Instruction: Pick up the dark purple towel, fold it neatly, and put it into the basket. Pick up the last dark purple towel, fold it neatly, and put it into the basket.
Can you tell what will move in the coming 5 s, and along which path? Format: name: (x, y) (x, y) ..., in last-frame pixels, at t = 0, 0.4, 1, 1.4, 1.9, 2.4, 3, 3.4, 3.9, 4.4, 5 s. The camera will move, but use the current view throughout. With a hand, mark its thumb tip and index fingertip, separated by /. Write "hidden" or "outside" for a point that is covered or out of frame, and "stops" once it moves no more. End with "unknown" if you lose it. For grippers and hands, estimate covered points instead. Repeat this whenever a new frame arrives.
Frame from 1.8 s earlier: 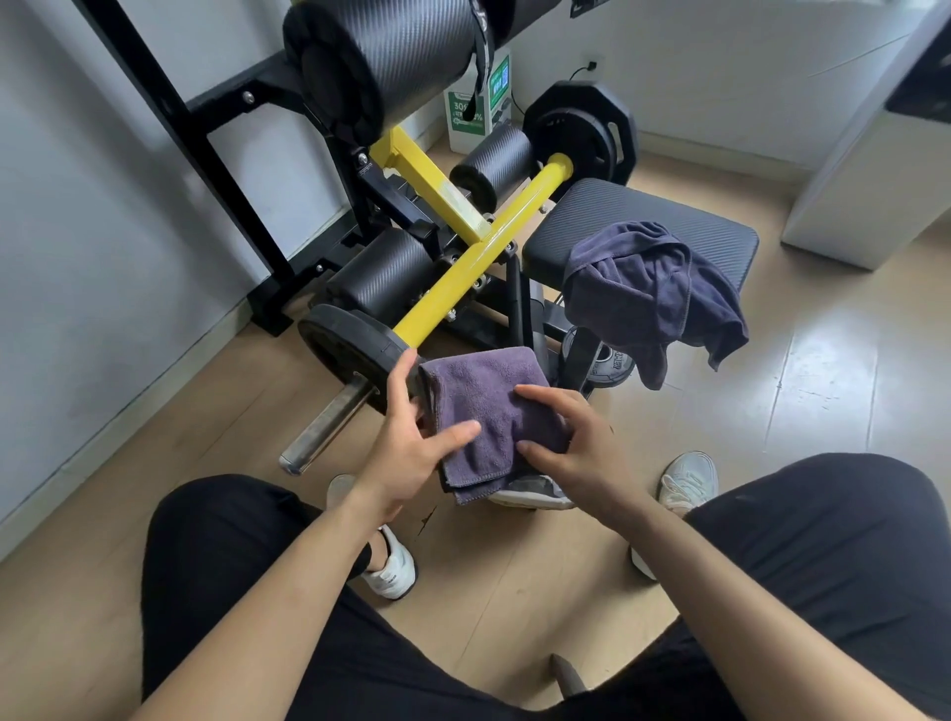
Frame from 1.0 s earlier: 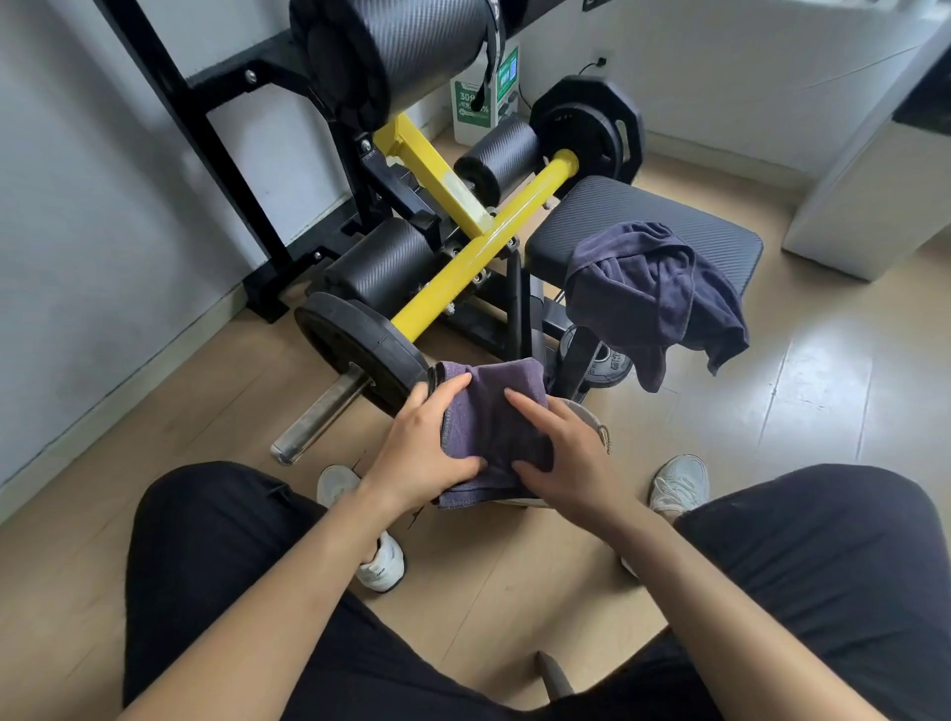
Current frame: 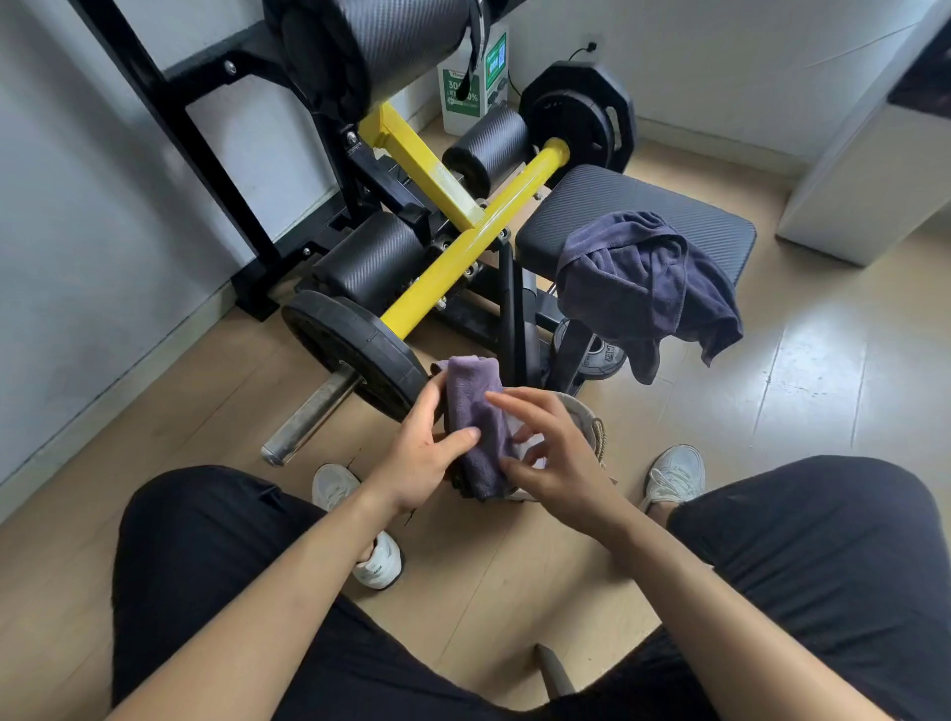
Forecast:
dark purple towel: (477, 425) (483, 429) (487, 477) (511, 446) (491, 424) (489, 431) stops
dark purple towel: (645, 285) (645, 285) (645, 285) (645, 285) (645, 285) (645, 285) (645, 285) (645, 285) (645, 285) (618, 286) (554, 336)
left hand: (478, 431)/(460, 370) (476, 432)/(446, 361) (499, 485)/(492, 427) (515, 456)/(509, 408) (483, 449)/(482, 413) (462, 434)/(460, 426) (472, 439)/(463, 420) (468, 445)/(460, 426) (550, 340)/(558, 316) (567, 267)/(562, 274) (482, 277)/(495, 293)
right hand: (504, 459)/(488, 398) (501, 468)/(497, 394) (485, 510)/(494, 424) (514, 469)/(511, 410) (486, 450)/(496, 396) (484, 454)/(484, 415) (486, 453)/(485, 412) (519, 422)/(515, 395) (688, 270)/(693, 271) (671, 270)/(677, 270) (705, 286)/(697, 288)

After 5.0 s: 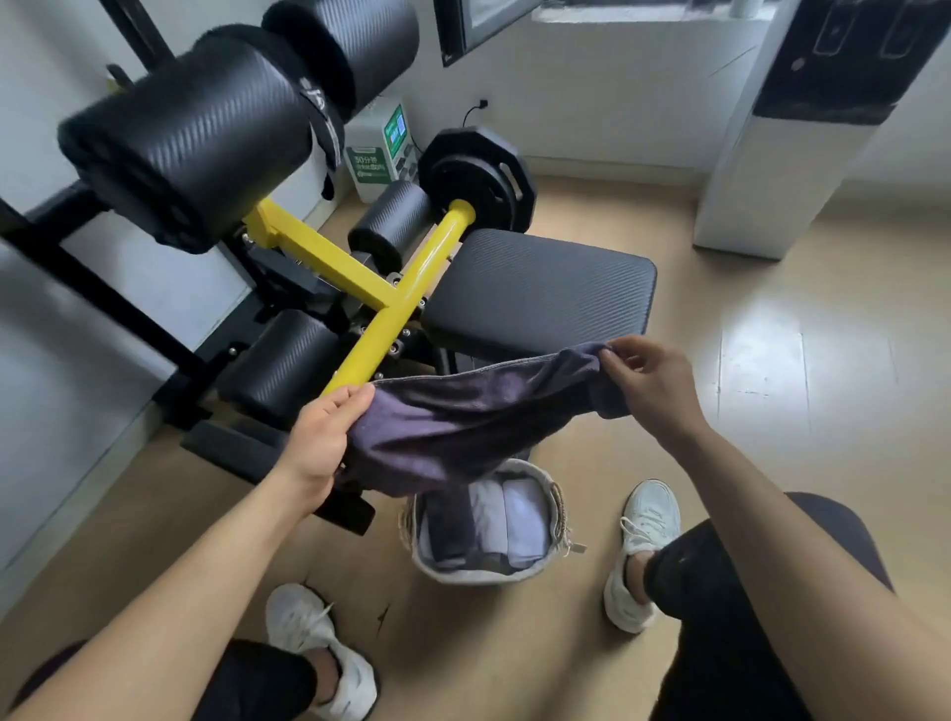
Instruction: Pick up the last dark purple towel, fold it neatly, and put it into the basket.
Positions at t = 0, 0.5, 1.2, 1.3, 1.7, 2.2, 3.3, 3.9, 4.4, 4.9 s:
dark purple towel: (473, 421) (444, 588) (468, 599) (471, 591) (447, 596) (458, 621) (427, 581) (407, 580) (417, 543) (440, 565)
left hand: (369, 390)/(387, 403) (388, 537)/(392, 558) (370, 617)/(370, 626) (361, 610)/(361, 619) (382, 578)/(381, 583) (404, 592)/(411, 572) (295, 550)/(287, 556) (275, 543)/(263, 554) (277, 537)/(268, 544) (301, 537)/(296, 546)
right hand: (604, 352)/(598, 353) (497, 535)/(490, 502) (528, 529)/(527, 529) (537, 521)/(536, 521) (504, 562)/(478, 549) (439, 587)/(441, 581) (508, 586)/(512, 571) (533, 541)/(527, 543) (529, 498)/(534, 496) (524, 480)/(528, 492)

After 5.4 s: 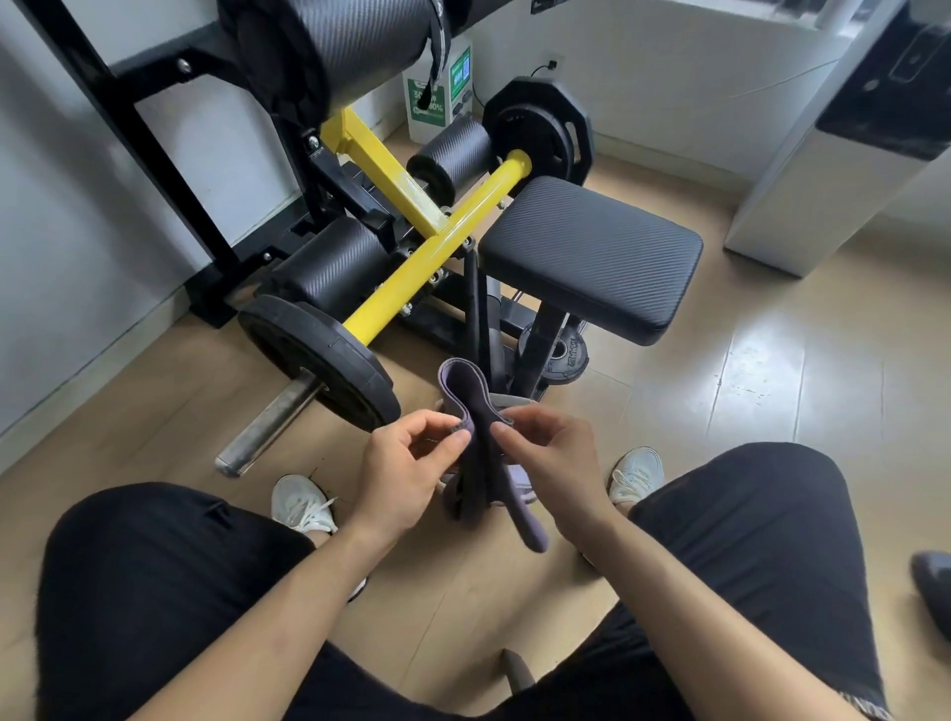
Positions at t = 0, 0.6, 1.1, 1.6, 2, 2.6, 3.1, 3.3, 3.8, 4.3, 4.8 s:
dark purple towel: (480, 446) (456, 438) (449, 467) (472, 430) (480, 486) (413, 440) (421, 422) (440, 419) (462, 436) (463, 453) (440, 426)
left hand: (463, 432)/(463, 426) (454, 427)/(449, 417) (410, 417)/(410, 406) (416, 438)/(419, 411) (474, 435)/(465, 433) (343, 354)/(358, 372) (297, 371)/(300, 393) (307, 371)/(301, 398) (379, 394)/(371, 405) (449, 428)/(447, 423) (424, 415)/(415, 390)
right hand: (499, 427)/(496, 423) (502, 422)/(498, 389) (501, 423)/(491, 413) (516, 397)/(504, 394) (479, 428)/(475, 425) (495, 485)/(502, 477) (548, 410)/(546, 419) (571, 378)/(567, 387) (555, 378)/(554, 383) (482, 411)/(478, 406) (499, 422)/(501, 379)

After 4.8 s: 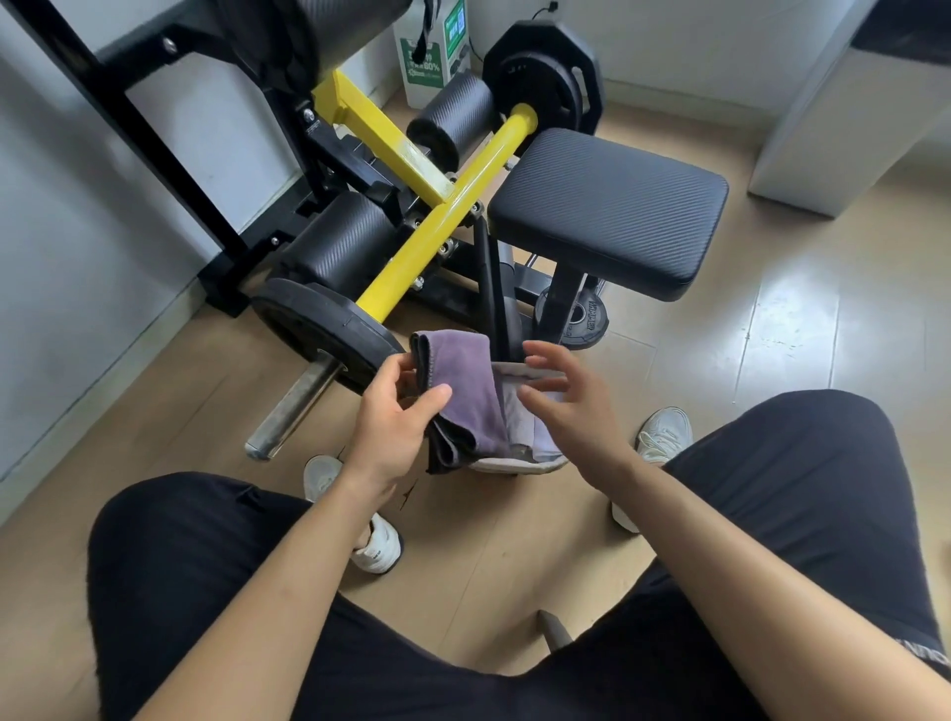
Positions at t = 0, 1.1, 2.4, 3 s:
dark purple towel: (461, 398) (473, 410) (525, 423) (529, 406)
left hand: (444, 388)/(433, 363) (450, 451)/(443, 368) (531, 443)/(519, 389) (495, 430)/(496, 394)
right hand: (521, 390)/(520, 346) (500, 453)/(492, 360) (524, 457)/(527, 390) (528, 431)/(537, 378)

